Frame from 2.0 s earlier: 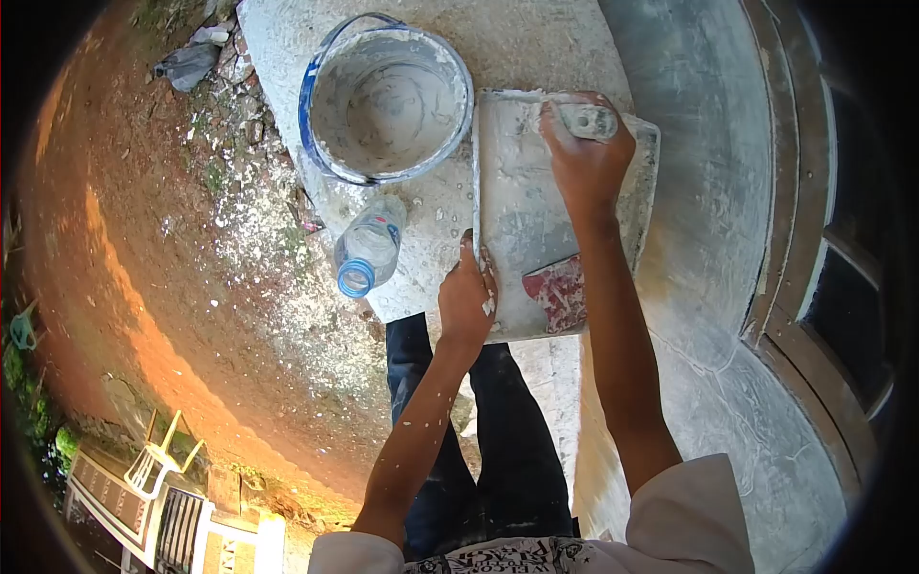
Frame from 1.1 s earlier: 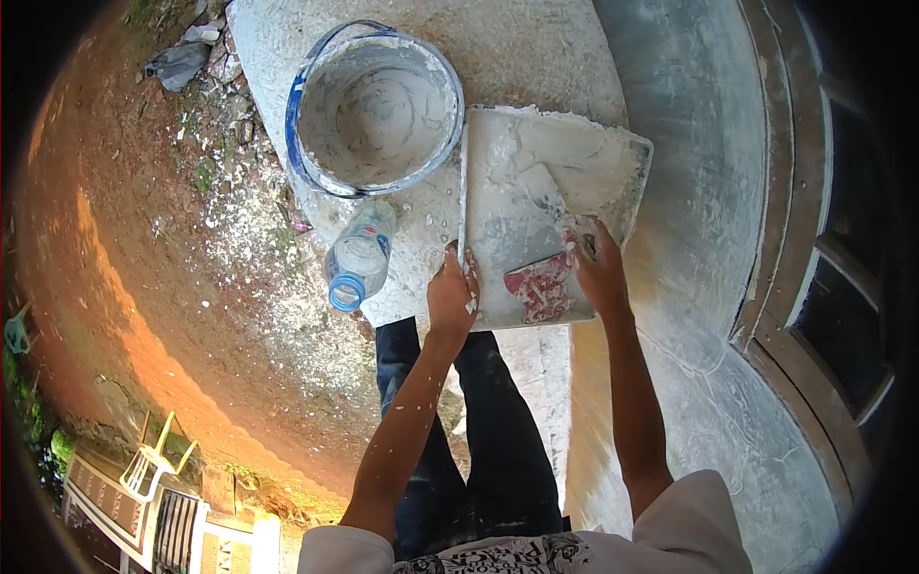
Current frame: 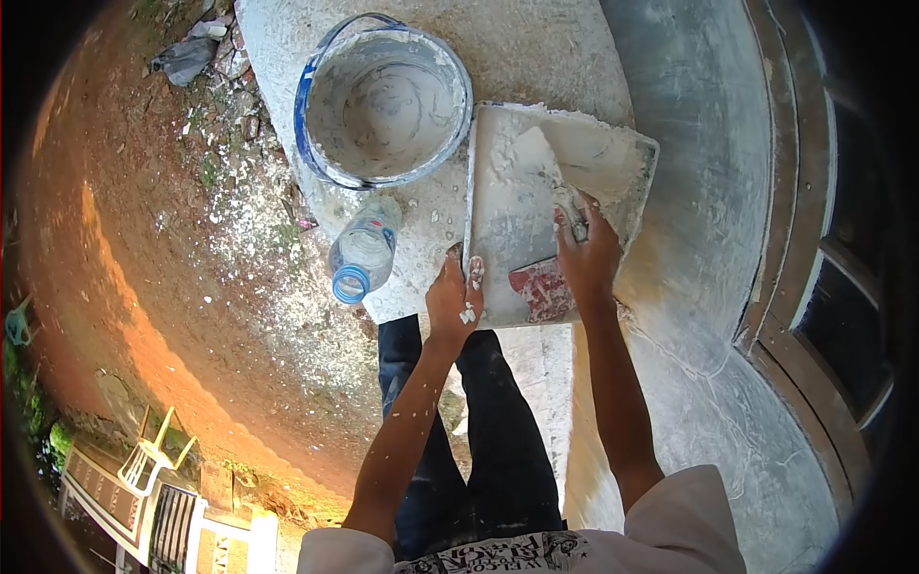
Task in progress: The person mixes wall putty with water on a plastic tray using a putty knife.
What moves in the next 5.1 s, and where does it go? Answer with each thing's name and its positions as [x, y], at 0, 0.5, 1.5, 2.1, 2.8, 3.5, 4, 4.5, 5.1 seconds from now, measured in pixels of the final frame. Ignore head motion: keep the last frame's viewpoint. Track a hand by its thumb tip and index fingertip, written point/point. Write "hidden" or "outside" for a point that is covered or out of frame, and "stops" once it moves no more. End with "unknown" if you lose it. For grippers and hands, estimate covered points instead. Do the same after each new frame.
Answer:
putty-covered putty knife: [556, 182] [523, 181] [556, 186] [558, 177] [544, 182] [554, 189] [523, 212] [610, 195] [557, 184]
right hand: [562, 214]/[578, 192] [530, 204]/[539, 199] [562, 211]/[570, 207] [561, 203]/[567, 201] [544, 208]/[550, 209] [554, 218]/[561, 212] [523, 230]/[536, 228] [606, 212]/[623, 210] [556, 216]/[574, 195]

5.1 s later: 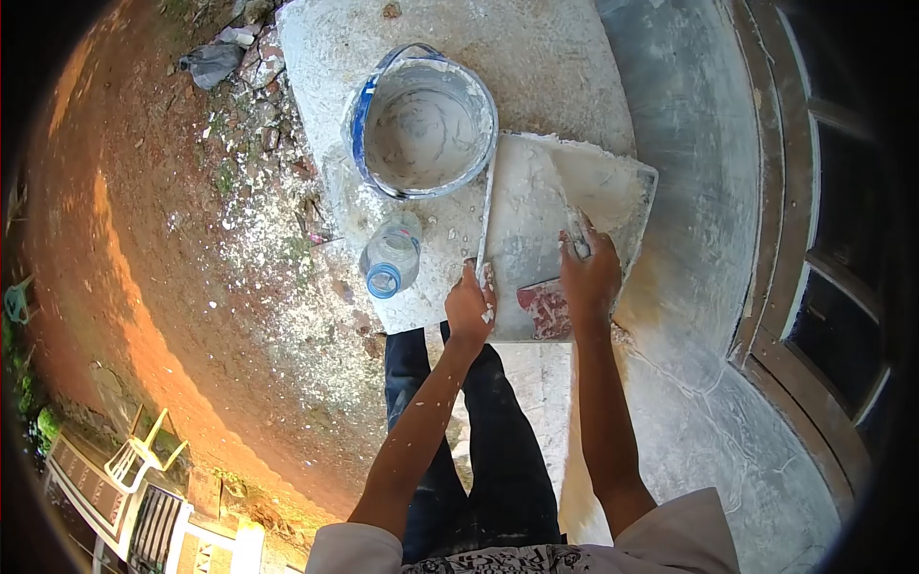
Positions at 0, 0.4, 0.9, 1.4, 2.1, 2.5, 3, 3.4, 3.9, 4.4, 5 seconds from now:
putty-covered putty knife: [566, 207] [533, 198] [562, 228] [538, 204] [560, 216] [568, 222] [583, 235] [548, 208] [549, 200] [558, 211] [546, 197]
left hand: [483, 289]/[468, 264] [485, 290]/[470, 263] [486, 290]/[472, 263] [485, 289]/[471, 263] [485, 290]/[471, 261] [485, 290]/[472, 263] [494, 297]/[481, 271] [496, 300]/[483, 272] [496, 299]/[484, 274] [496, 299]/[483, 274] [488, 295]/[475, 270]
right hand: [564, 235]/[580, 217] [540, 236]/[547, 205] [576, 245]/[573, 245] [545, 225]/[551, 217] [568, 243]/[583, 232] [566, 242]/[572, 241] [608, 257]/[598, 254] [559, 224]/[551, 231] [555, 215]/[562, 228] [561, 234]/[577, 232] [556, 216]/[548, 227]

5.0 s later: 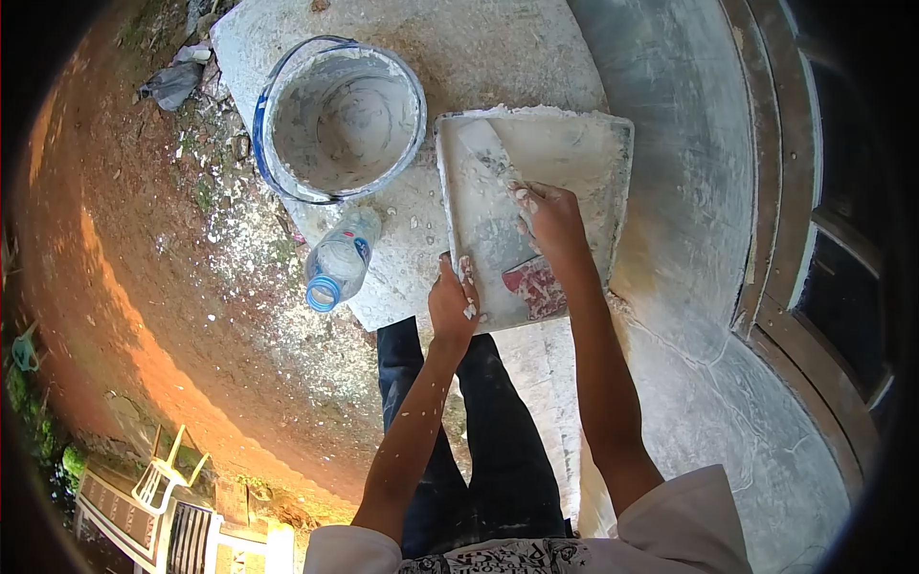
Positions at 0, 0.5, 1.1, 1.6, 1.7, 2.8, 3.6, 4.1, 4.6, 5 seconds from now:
putty-covered putty knife: [504, 172] [499, 173] [516, 187] [525, 187] [518, 188] [538, 204] [570, 252] [565, 257] [574, 253] [579, 242]
left hand: [460, 282]/[444, 258] [463, 279]/[450, 260] [462, 280]/[449, 259] [464, 285]/[446, 257] [464, 283]/[447, 259] [465, 282]/[444, 258] [485, 244]/[487, 223] [491, 230]/[491, 228] stops
right hand: [517, 192]/[511, 204] [504, 195]/[511, 194] [526, 209]/[537, 216] [532, 207]/[538, 212] [524, 213]/[533, 218] [541, 231]/[563, 220] [573, 282]/[579, 272] [573, 289]/[573, 281] [578, 287]/[575, 281] [584, 276]/[583, 266]

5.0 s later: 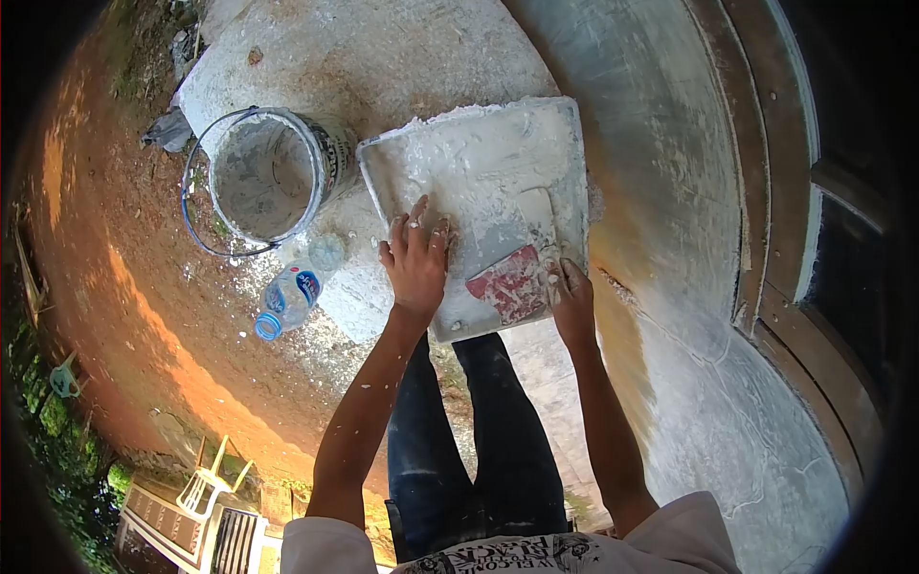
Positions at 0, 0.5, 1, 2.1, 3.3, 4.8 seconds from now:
putty-covered putty knife: [544, 240] [540, 232] [534, 229] [531, 232] [534, 235] [532, 219]
left hand: [438, 244]/[435, 237] [432, 249]/[428, 230] [431, 243]/[424, 229] [445, 264]/[445, 247] [481, 267]/[491, 262] [473, 255]/[480, 242]
right hand: [552, 276]/[553, 264] [548, 267]/[553, 254] [540, 261]/[545, 250] [537, 259]/[541, 254] [541, 267]/[543, 263] [541, 259]/[538, 240]

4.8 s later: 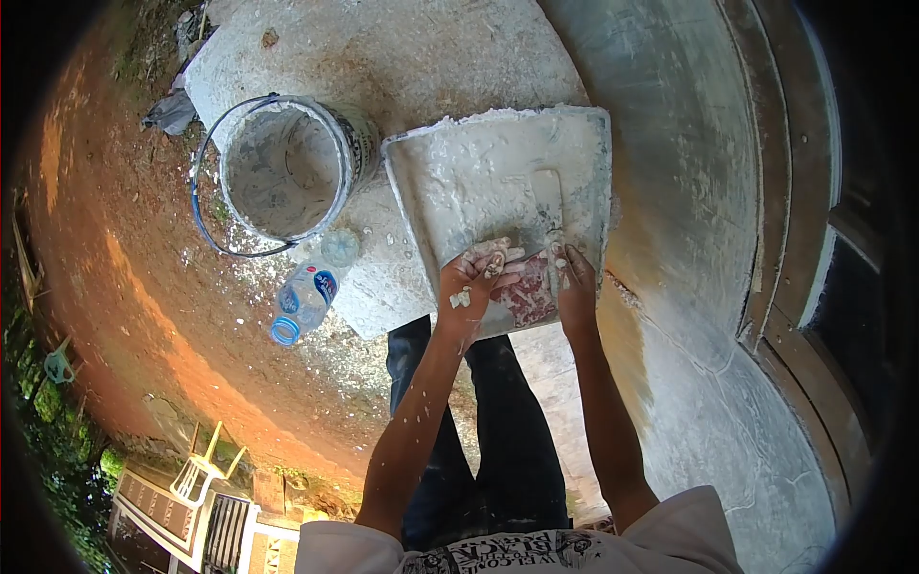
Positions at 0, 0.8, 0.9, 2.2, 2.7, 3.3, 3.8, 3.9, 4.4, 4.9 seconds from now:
putty-covered putty knife: [553, 225] [524, 228] [515, 236] [418, 160] [422, 167] [422, 175] [432, 170] [425, 166] [446, 156] [438, 171]
left hand: [499, 262]/[505, 248] [472, 271]/[465, 249] [468, 275]/[456, 245] [429, 250]/[403, 225] [432, 245]/[401, 219] [430, 240]/[397, 213] stops
right hand: [560, 265]/[558, 247] [538, 259]/[549, 241] [528, 265]/[540, 246] [436, 150]/[444, 142] [436, 152]/[439, 144] [433, 158]/[434, 142] [451, 150]/[453, 135] [444, 144]/[453, 129] [461, 146]/[463, 133] [461, 161]/[466, 145]

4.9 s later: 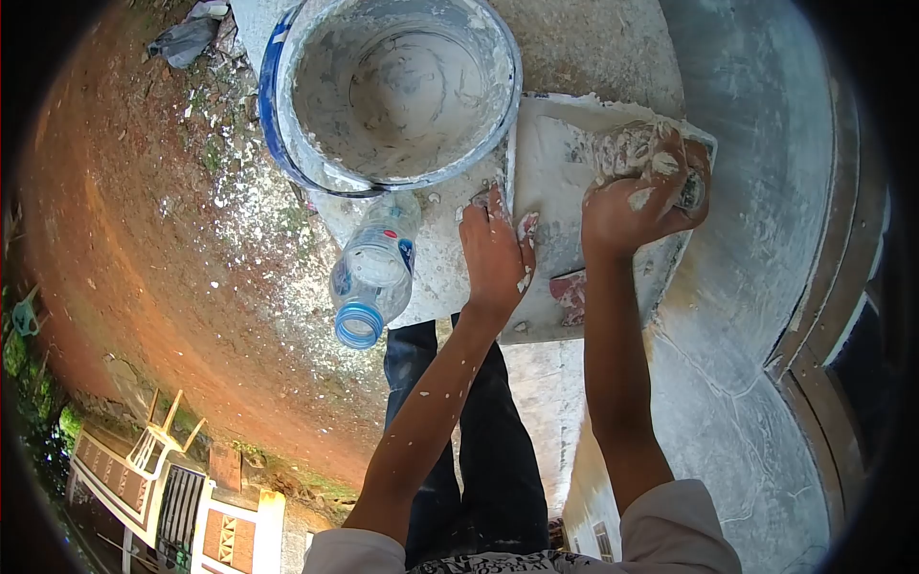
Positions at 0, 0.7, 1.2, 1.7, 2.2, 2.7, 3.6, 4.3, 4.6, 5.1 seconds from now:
putty-covered putty knife: [610, 152] [619, 144] [621, 144] [668, 153] [621, 174] [594, 162] [610, 136] [612, 141] [672, 171] [593, 176]
right hand: [632, 150]/[670, 140] [624, 130]/[659, 125] [637, 135]/[664, 133] [663, 157]/[711, 155] [617, 159]/[642, 154] [613, 166]/[633, 149] [628, 123]/[640, 116] [605, 128]/[652, 127] [695, 182]/[716, 167] [565, 146]/[592, 139]

